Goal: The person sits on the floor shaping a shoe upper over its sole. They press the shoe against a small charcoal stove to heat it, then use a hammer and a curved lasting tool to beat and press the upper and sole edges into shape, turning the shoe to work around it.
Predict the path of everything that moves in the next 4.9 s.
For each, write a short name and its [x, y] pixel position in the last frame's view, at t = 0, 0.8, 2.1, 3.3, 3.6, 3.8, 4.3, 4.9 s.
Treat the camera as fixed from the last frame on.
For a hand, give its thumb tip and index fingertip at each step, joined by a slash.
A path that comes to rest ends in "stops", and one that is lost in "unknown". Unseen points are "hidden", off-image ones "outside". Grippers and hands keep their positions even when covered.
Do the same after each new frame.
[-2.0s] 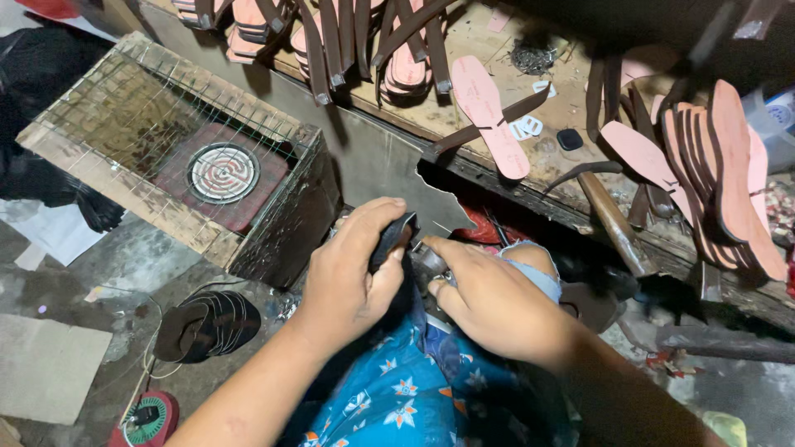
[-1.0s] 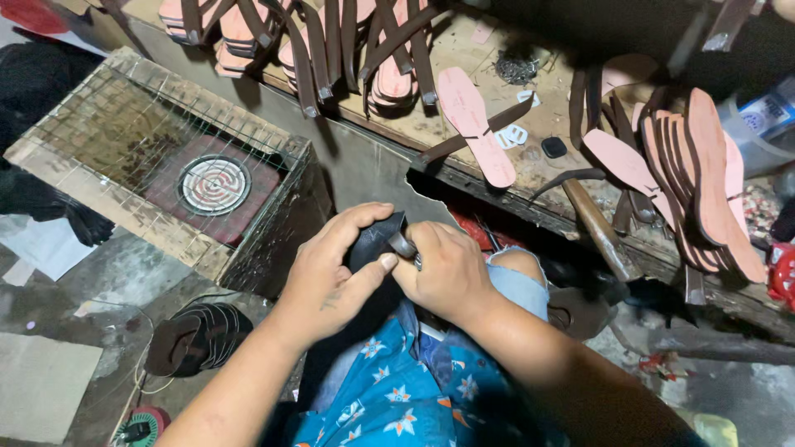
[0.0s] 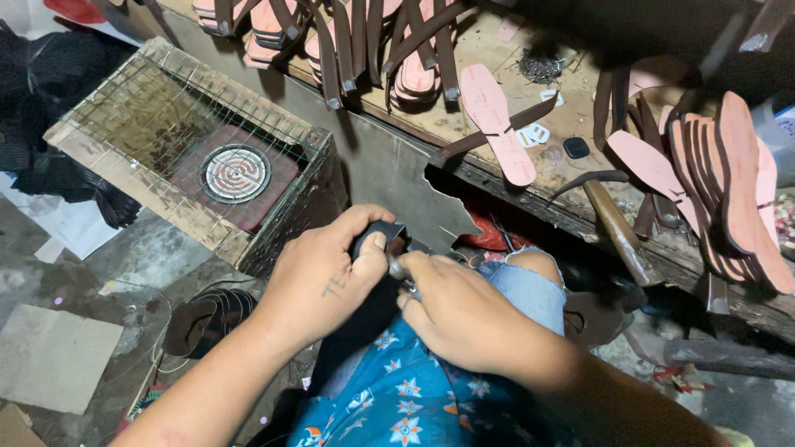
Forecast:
black shoe on a last with pink insole: [378, 243] [411, 236] [398, 240] [400, 225] [411, 223] [430, 219] [416, 233] [390, 232]
metal lasting pincers: [404, 273] [431, 255] [432, 260] [421, 232] [436, 228] [445, 220] [426, 252] [407, 252]
left hand: [382, 237]/[390, 214] [407, 253]/[404, 214] [393, 250]/[392, 218] [396, 242]/[397, 194] [408, 238]/[412, 194] [423, 243]/[428, 192] [399, 260]/[395, 192] [384, 238]/[391, 216]
right hand: [404, 303]/[405, 274] [428, 270]/[437, 250] [441, 286]/[443, 261] [413, 250]/[427, 232] [467, 243]/[463, 231] [483, 243]/[483, 235] [433, 286]/[433, 272] [429, 272]/[428, 253]

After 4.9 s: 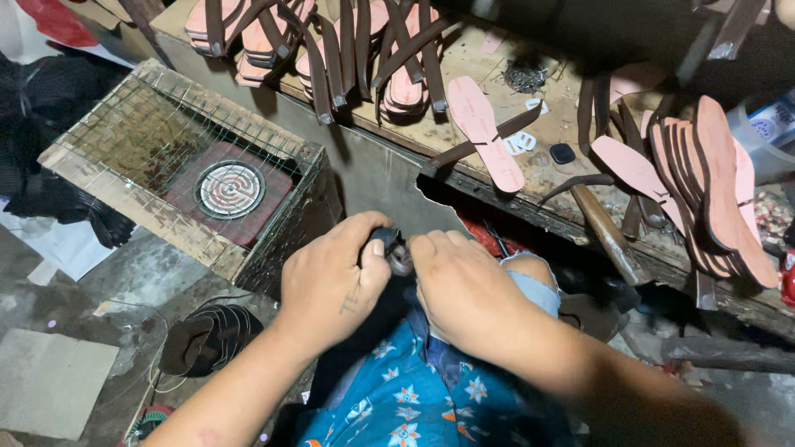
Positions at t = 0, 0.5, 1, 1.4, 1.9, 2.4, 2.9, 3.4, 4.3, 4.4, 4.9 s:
black shoe on a last with pink insole: [384, 242] [400, 246] [377, 241] [365, 255] [387, 251] [370, 239] [375, 264] [390, 265] [366, 269] [366, 267] [392, 276]
metal lasting pincers: [401, 261] [422, 256] [394, 257] [391, 296] [412, 269] [392, 259] [390, 297] [414, 279] [388, 309] [388, 307] [413, 293]
left hand: [378, 248]/[384, 226] [397, 257]/[400, 230] [371, 243]/[373, 216] [373, 252]/[376, 238] [384, 268]/[371, 238] [367, 248]/[360, 221] [370, 266]/[373, 246] [387, 280]/[380, 244] [366, 264]/[366, 251] [363, 263]/[361, 249] [387, 294]/[376, 262]
right hand: [423, 280]/[422, 261] [437, 282]/[453, 264] [397, 309]/[412, 284] [376, 328]/[376, 318] [424, 294]/[433, 274] [387, 268]/[396, 252] [391, 329]/[393, 309] [428, 309]/[433, 282] [382, 341]/[379, 319] [387, 336]/[383, 333] [424, 329]/[431, 305]

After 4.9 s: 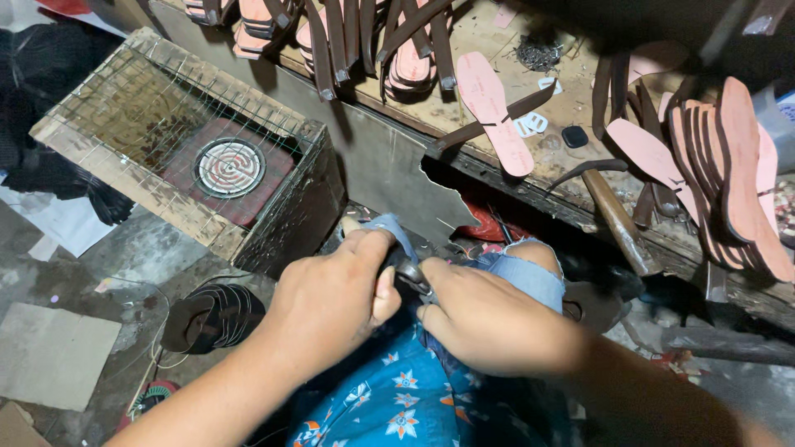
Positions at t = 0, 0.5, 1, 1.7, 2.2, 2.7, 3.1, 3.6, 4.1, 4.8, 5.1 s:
black shoe on a last with pink insole: [394, 261] [383, 263] [368, 257] [375, 250] [396, 254] [425, 265] [429, 265] [427, 268] [431, 267] [427, 262] [427, 259]
metal lasting pincers: [415, 278] [389, 289] [394, 292] [390, 275] [385, 293] [396, 292] [419, 307] [411, 289] [405, 290] [431, 321] [424, 303]
left hand: [388, 279]/[378, 246] [374, 275]/[379, 239] [365, 264]/[361, 237] [369, 259]/[364, 230] [358, 280]/[367, 251] [390, 274]/[401, 263] [389, 275]/[386, 259] [390, 281]/[386, 265] [399, 277]/[403, 256] [397, 292]/[393, 265] [401, 298]/[394, 266]
right hand: [426, 315]/[433, 291] [391, 313]/[397, 289] [394, 321]/[388, 308] [382, 291]/[395, 271] [386, 335]/[399, 308] [411, 331]/[418, 302] [417, 329]/[391, 298] [418, 310]/[430, 304] [422, 321]/[429, 305] [422, 325]/[410, 321] [421, 322]/[427, 295]

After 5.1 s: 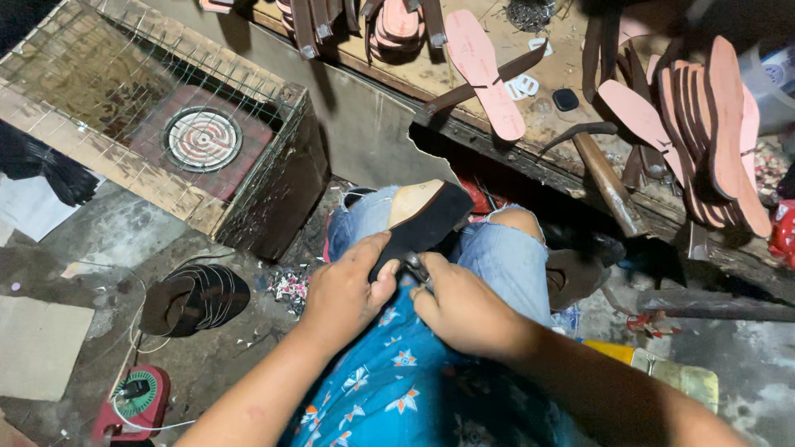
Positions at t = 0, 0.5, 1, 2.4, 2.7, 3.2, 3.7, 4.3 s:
black shoe on a last with pink insole: [420, 226] [418, 226] [421, 223] [418, 221] [386, 214] [374, 222] [324, 270] [334, 241]
metal lasting pincers: [417, 272] [392, 267] [427, 292] [431, 257] [491, 221] [463, 242] [458, 330] [408, 278]
left hand: [394, 267]/[386, 235] [374, 256]/[371, 228] [388, 268]/[385, 234] [378, 244]/[373, 208] [333, 213]/[312, 185] [295, 202]/[300, 180] [333, 267]/[328, 213] [327, 296]/[334, 254]
right hand: [415, 291]/[420, 264] [410, 285]/[408, 266] [414, 294]/[403, 288] [428, 278]/[421, 264] [485, 198]/[482, 200] [465, 207]/[431, 213] [435, 264]/[403, 259] [392, 287]/[385, 264]

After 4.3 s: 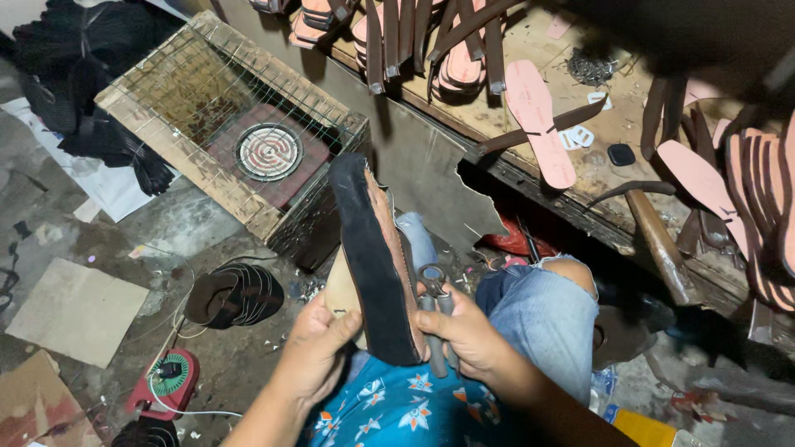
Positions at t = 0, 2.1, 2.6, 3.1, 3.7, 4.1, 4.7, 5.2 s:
black shoe on a last with pink insole: [370, 263] [260, 169] [256, 170] [259, 169] [193, 289] [270, 267] [415, 254] [439, 267]
metal lasting pincers: [436, 310] hidden hidden hidden [577, 280] [407, 289] [527, 255] [436, 321]
left hand: [357, 316]/[369, 276] [244, 180]/[232, 177] [242, 182]/[233, 177] [245, 183]/[234, 178] [186, 290]/[185, 280] [248, 277]/[275, 253] [374, 231]/[364, 203] [402, 268]/[397, 235]

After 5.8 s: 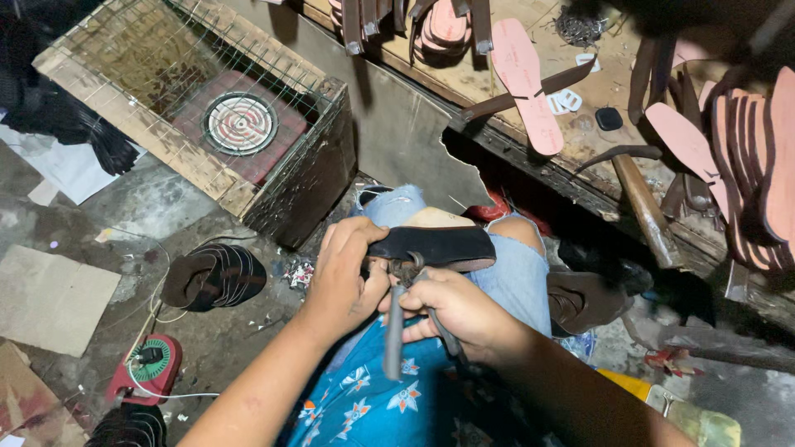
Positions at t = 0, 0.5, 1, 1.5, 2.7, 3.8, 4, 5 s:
black shoe on a last with pink insole: [429, 245] [434, 238] [438, 251] [437, 248] [450, 244] [449, 242] [449, 243] [437, 245]
metal lasting pincers: [407, 298] [416, 272] [425, 296] [423, 292] [427, 291] [446, 323] [431, 295] [495, 358]
left hand: [380, 263]/[381, 230] [387, 265]/[382, 233] [396, 301]/[400, 266] [397, 290]/[401, 264] [404, 286]/[404, 252] [410, 291]/[403, 249] [408, 288]/[402, 248] [397, 287]/[393, 242]
right hand: [407, 298]/[392, 291] [423, 296]/[420, 268] [439, 323]/[444, 299] [430, 316]/[435, 297] [434, 322]/[447, 307] [434, 320]/[438, 321] [432, 317]/[443, 303] [604, 229]/[643, 195]

